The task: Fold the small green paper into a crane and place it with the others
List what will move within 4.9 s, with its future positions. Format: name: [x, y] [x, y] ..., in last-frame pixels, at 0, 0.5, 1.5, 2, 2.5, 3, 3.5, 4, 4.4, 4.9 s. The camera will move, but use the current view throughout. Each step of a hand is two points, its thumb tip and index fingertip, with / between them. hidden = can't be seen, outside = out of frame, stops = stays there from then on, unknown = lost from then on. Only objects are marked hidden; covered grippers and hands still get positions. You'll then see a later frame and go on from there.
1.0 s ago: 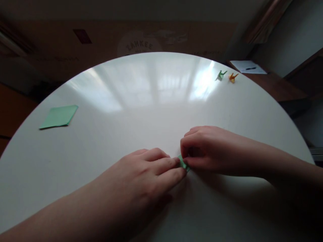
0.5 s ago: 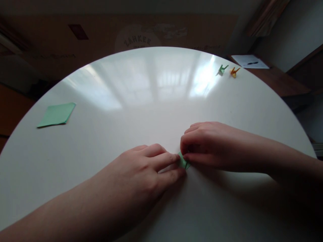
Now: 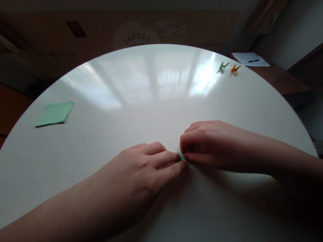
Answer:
left hand: [171, 174]/[188, 172] [167, 174]/[184, 175] [165, 175]/[182, 179] [165, 174]/[186, 176] [165, 173]/[187, 174] [163, 173]/[186, 174] [164, 175]/[188, 174] [168, 174]/[186, 171] stops
right hand: [188, 156]/[192, 160] [187, 154]/[192, 158] [188, 155]/[193, 159] [188, 156]/[192, 160] [188, 155]/[192, 160] [190, 152]/[190, 157] [196, 148]/[196, 154] [192, 161]/[189, 167] [193, 159]/[192, 168] [194, 159]/[191, 168]

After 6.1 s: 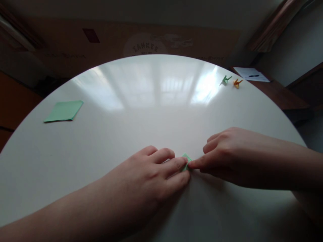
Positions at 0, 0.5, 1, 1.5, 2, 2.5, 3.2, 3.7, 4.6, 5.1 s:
small green folded paper: [187, 162] [184, 162] [185, 163] [185, 163] [189, 165] [190, 168] [187, 167] [191, 168] [190, 165] [190, 174]
left hand: [176, 184]/[189, 180] [180, 202]/[191, 176] [184, 201]/[193, 175] [200, 217]/[194, 174] [198, 219]/[196, 177] [194, 216]/[202, 185] [188, 208]/[204, 186] [191, 212]/[200, 183] [191, 201]/[200, 172] [183, 180]/[188, 180]

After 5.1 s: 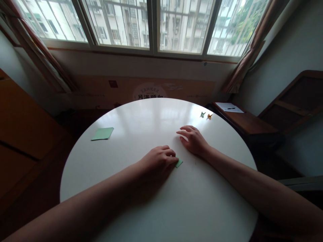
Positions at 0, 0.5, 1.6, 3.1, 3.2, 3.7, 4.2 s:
small green folded paper: [179, 163] [173, 154] stops
left hand: [174, 164]/[177, 166] [170, 156]/[172, 151] [165, 159]/[169, 161] [169, 156]/[171, 157] [170, 158]/[171, 158] [167, 156]/[170, 157] [170, 157]/[170, 157]
right hand: [182, 137]/[177, 133] [183, 136]/[177, 133] [178, 152]/[175, 155] [176, 157]/[174, 158] [177, 157]/[174, 158] [175, 160]/[175, 158] [176, 156]/[174, 157]

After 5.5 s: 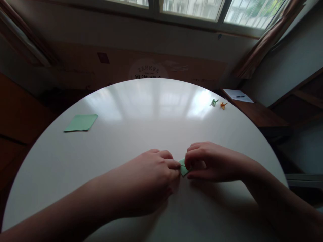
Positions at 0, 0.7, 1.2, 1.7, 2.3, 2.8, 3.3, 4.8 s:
right hand: [190, 176]/[192, 174] [187, 173]/[188, 170] [187, 170]/[185, 171] [191, 175]/[191, 175] [193, 172]/[192, 174] [193, 172]/[198, 177] [192, 170]/[194, 175] [196, 171]/[193, 178]

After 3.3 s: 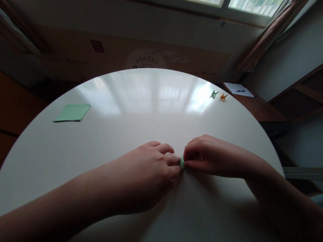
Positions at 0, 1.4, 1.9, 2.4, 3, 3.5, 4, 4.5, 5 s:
small green folded paper: [182, 163] [186, 161] [188, 164] [187, 162] [186, 166] [187, 170] [189, 174] [188, 170] [189, 169]
right hand: [189, 164]/[190, 170] [192, 165]/[189, 173] [194, 164]/[190, 171] [195, 162]/[194, 165] [195, 158]/[194, 163] [198, 177]/[196, 178] [199, 174]/[194, 176] [202, 175]/[190, 172] [202, 175]/[191, 172]

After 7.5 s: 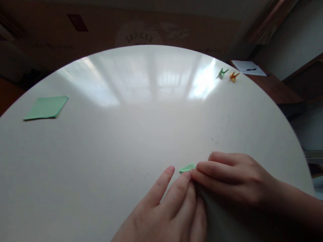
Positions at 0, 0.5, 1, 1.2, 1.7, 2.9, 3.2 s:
small green folded paper: [188, 170] [189, 172] [191, 174] [189, 172] [191, 174] [187, 180] [182, 192]
left hand: [197, 223]/[202, 201] [196, 220]/[199, 198] [194, 222]/[202, 200] [194, 221]/[202, 198] [195, 224]/[202, 200] outside/[195, 229] [178, 183]/[173, 171]
right hand: [205, 182]/[197, 180] [207, 182]/[197, 181] [208, 176]/[197, 175] [203, 180]/[191, 176] [208, 180]/[197, 177] [198, 184]/[189, 178] [190, 195]/[190, 194]

